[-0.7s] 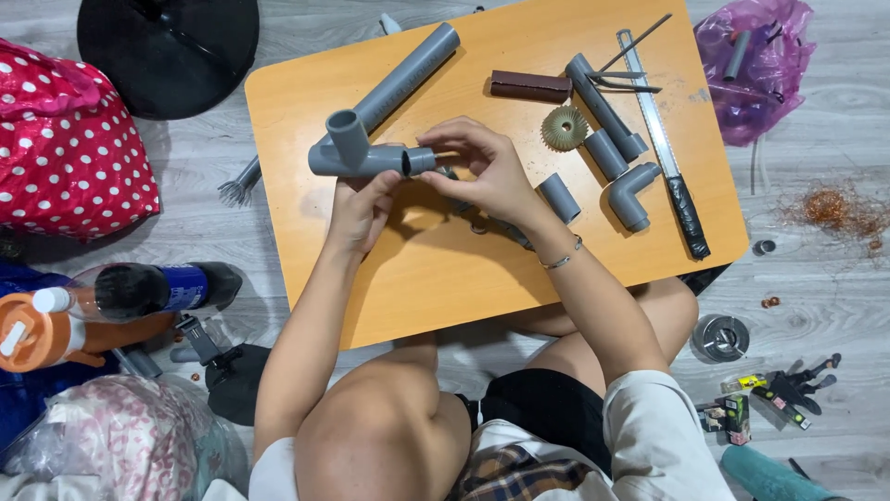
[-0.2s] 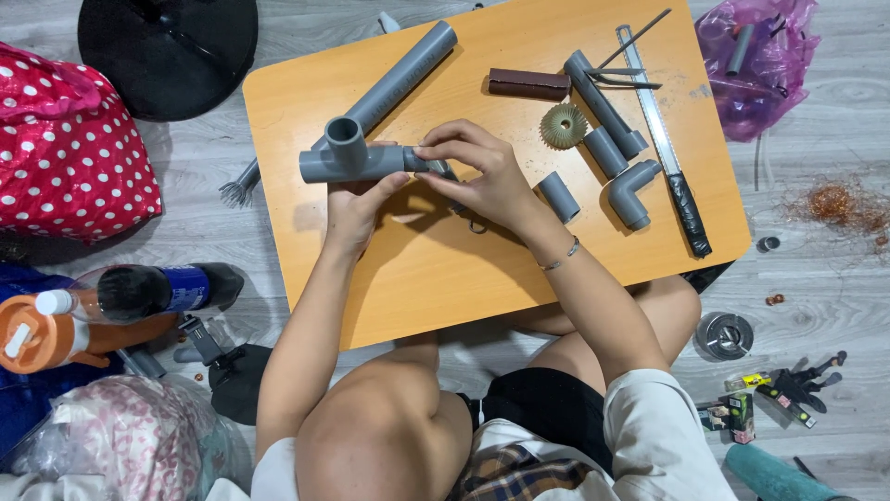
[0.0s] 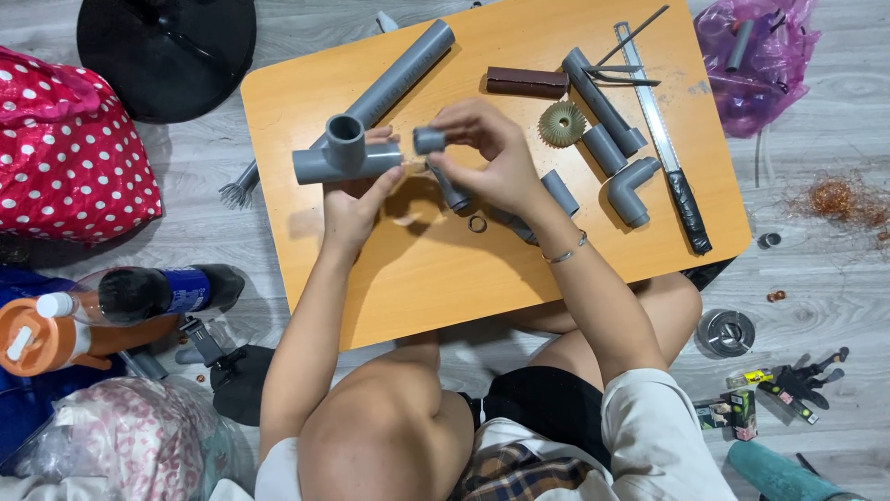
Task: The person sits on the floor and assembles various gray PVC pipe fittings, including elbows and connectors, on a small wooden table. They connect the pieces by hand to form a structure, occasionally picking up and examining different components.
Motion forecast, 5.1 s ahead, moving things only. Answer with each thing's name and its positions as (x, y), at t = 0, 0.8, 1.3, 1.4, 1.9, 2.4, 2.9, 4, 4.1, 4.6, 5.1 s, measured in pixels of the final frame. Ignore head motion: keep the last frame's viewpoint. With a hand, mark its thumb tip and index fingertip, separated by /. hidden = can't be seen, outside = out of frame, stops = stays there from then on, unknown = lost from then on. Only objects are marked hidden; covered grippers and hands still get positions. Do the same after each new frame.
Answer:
gray PVC tee fitting: (346, 157) (396, 183) (387, 176) (382, 171) (381, 173) (413, 172) (410, 174) (368, 153) (368, 154) (395, 161) (403, 155)
angle-cut gray PVC pipe piece: (444, 181) (444, 181) (444, 181) (444, 181) (444, 181) (444, 181) (444, 181) (424, 194) (427, 184) (455, 107) (445, 120)
left hand: (402, 173)/(379, 136) (415, 187)/(401, 155) (413, 192)/(404, 178) (407, 191)/(398, 173) (404, 184)/(393, 177) (424, 184)/(404, 151) (425, 185)/(402, 153) (385, 167)/(364, 155) (386, 167)/(364, 155) (407, 180)/(382, 143) (407, 174)/(393, 138)
right hand: (431, 158)/(432, 125) (438, 161)/(429, 122) (443, 155)/(428, 124) (442, 153)/(428, 118) (442, 149)/(432, 115) (437, 151)/(428, 114) (439, 147)/(425, 113) (427, 204)/(446, 184) (429, 194)/(449, 183) (461, 112)/(451, 98) (444, 134)/(442, 100)

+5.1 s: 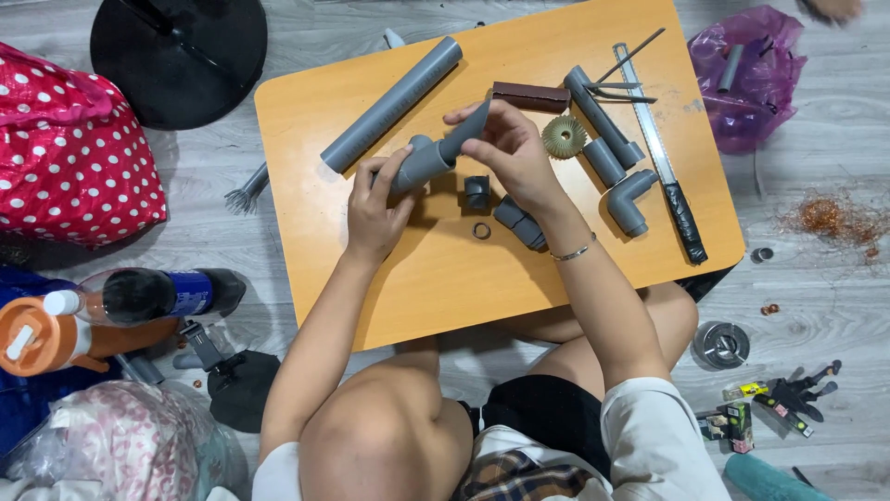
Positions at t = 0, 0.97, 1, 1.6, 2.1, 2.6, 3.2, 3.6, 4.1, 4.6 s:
gray PVC tee fitting: (417, 166) (399, 154) (401, 154) (445, 188) (435, 191) (376, 142) (395, 152) (396, 153) (415, 166) (403, 167)
angle-cut gray PVC pipe piece: (466, 132) hidden hidden hidden hidden (458, 141) (460, 130) (467, 130) (429, 150) (419, 147)
left hand: (420, 184)/(408, 150) (402, 176)/(406, 150) (405, 178)/(410, 150) (434, 218)/(444, 178) (400, 188)/(427, 186) (378, 165)/(405, 157) (400, 183)/(411, 161) (412, 189)/(411, 163) (422, 198)/(409, 147) (418, 195)/(396, 158)
right hand: (460, 146)/(459, 115) (469, 143)/(462, 107) (466, 147)/(459, 109) (452, 163)/(452, 176) (459, 176)/(464, 183) (473, 134)/(477, 134) (481, 116)/(479, 118) (462, 137)/(483, 105) (458, 162)/(453, 119) (439, 203)/(439, 126)

